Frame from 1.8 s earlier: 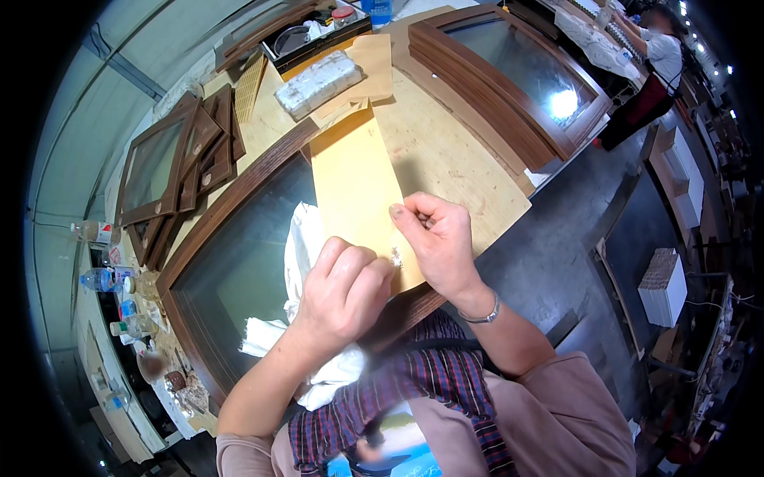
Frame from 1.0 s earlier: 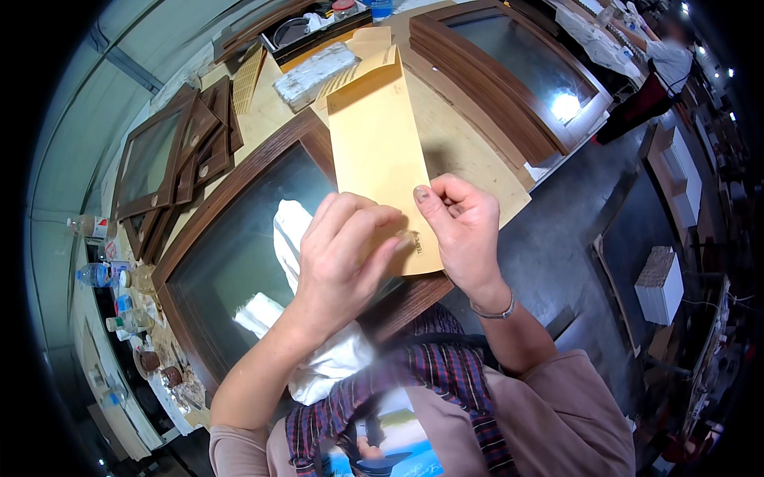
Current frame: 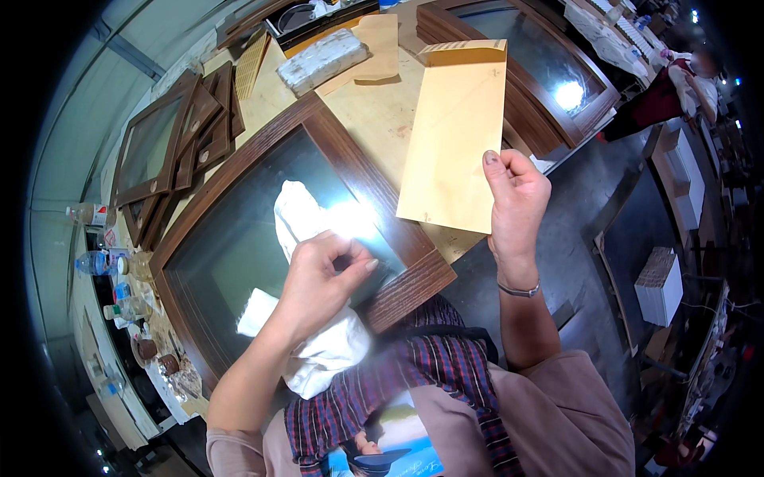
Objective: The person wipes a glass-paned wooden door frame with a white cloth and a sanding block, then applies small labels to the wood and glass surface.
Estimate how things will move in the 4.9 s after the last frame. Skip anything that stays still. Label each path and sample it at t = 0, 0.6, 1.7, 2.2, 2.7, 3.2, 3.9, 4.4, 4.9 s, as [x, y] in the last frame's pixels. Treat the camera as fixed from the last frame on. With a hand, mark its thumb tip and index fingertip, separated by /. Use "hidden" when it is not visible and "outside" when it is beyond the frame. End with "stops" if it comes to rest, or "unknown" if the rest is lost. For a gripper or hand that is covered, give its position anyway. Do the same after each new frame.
yellow paper envelope: [454, 141] [467, 146] [464, 150] [462, 149] [466, 149] [456, 120] [382, 102] stops
white cloth: [308, 304] [308, 304] [308, 304] [308, 304] [308, 304] [305, 294] [275, 203] [276, 166] [212, 232]
glass-paned wooden door frame: [286, 236] [286, 236] [286, 236] [286, 236] [286, 236] [286, 236] [233, 275] [237, 274] [249, 264]
small transparent label: [377, 261] [380, 262] [391, 254] [390, 258] [383, 251] [383, 251] hidden hidden hidden
left hand: [370, 265]/[358, 266] [369, 268]/[358, 267] [380, 252]/[369, 244] [385, 258]/[363, 239] [369, 235]/[357, 224] [379, 311]/[389, 279] [322, 205]/[317, 161] [291, 169]/[285, 149] [234, 224]/[225, 202]
right hand: [484, 152]/[481, 169] [497, 154]/[492, 171] [494, 159]/[490, 174] [493, 157]/[487, 171] [495, 155]/[491, 172] [478, 121]/[474, 137] [342, 166]/[355, 131] [346, 167]/[365, 141] [351, 166]/[370, 135]

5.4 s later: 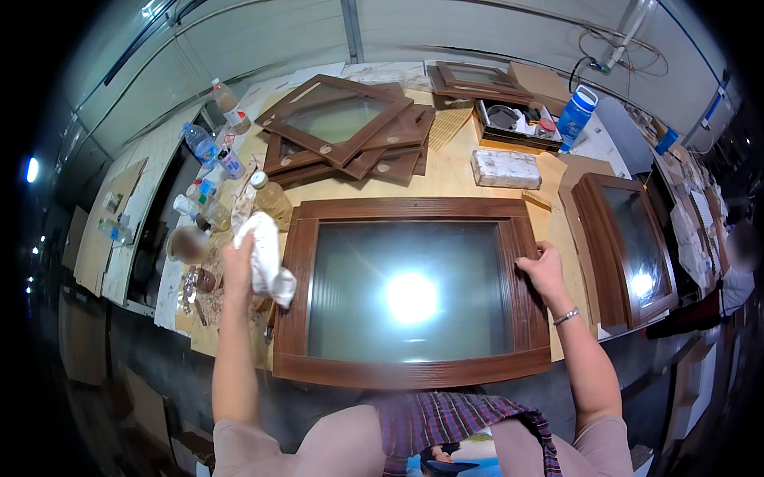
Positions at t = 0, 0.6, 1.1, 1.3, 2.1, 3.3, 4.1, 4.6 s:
white cloth: [265, 256] [267, 249] [256, 315] [307, 422] [422, 356] [570, 282] [493, 312] [333, 333]
glass-paned wooden door frame: [408, 291] [426, 273] [439, 271] [436, 275] [582, 287] [645, 247] [633, 245] [634, 241]
left hand: [248, 235]/[257, 235] [264, 222]/[271, 215] [239, 295]/[248, 285] [328, 400]/[347, 391] [478, 328]/[475, 336] [612, 266]/[606, 270] [546, 271]/[547, 269] [347, 280]/[349, 266]
right hand: [519, 259]/[526, 251] [550, 218]/[548, 223] [559, 224]/[555, 228] [555, 220]/[551, 225] [635, 313]/[628, 313] [665, 313]/[663, 321] [654, 299]/[654, 300] [638, 325]/[636, 324]

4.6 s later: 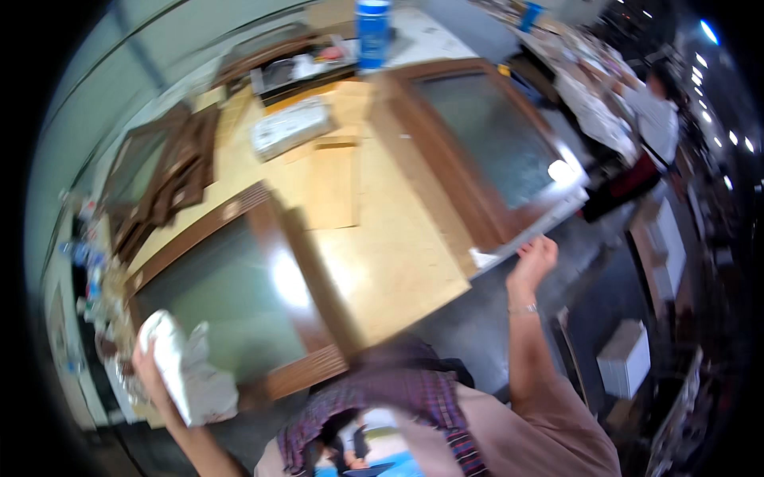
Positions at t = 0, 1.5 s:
white cloth: [189, 370] [316, 264]
left hand: [156, 331]/[158, 316] [155, 382]/[153, 379]
right hand: [538, 235]/[536, 235] [344, 253]/[355, 234]

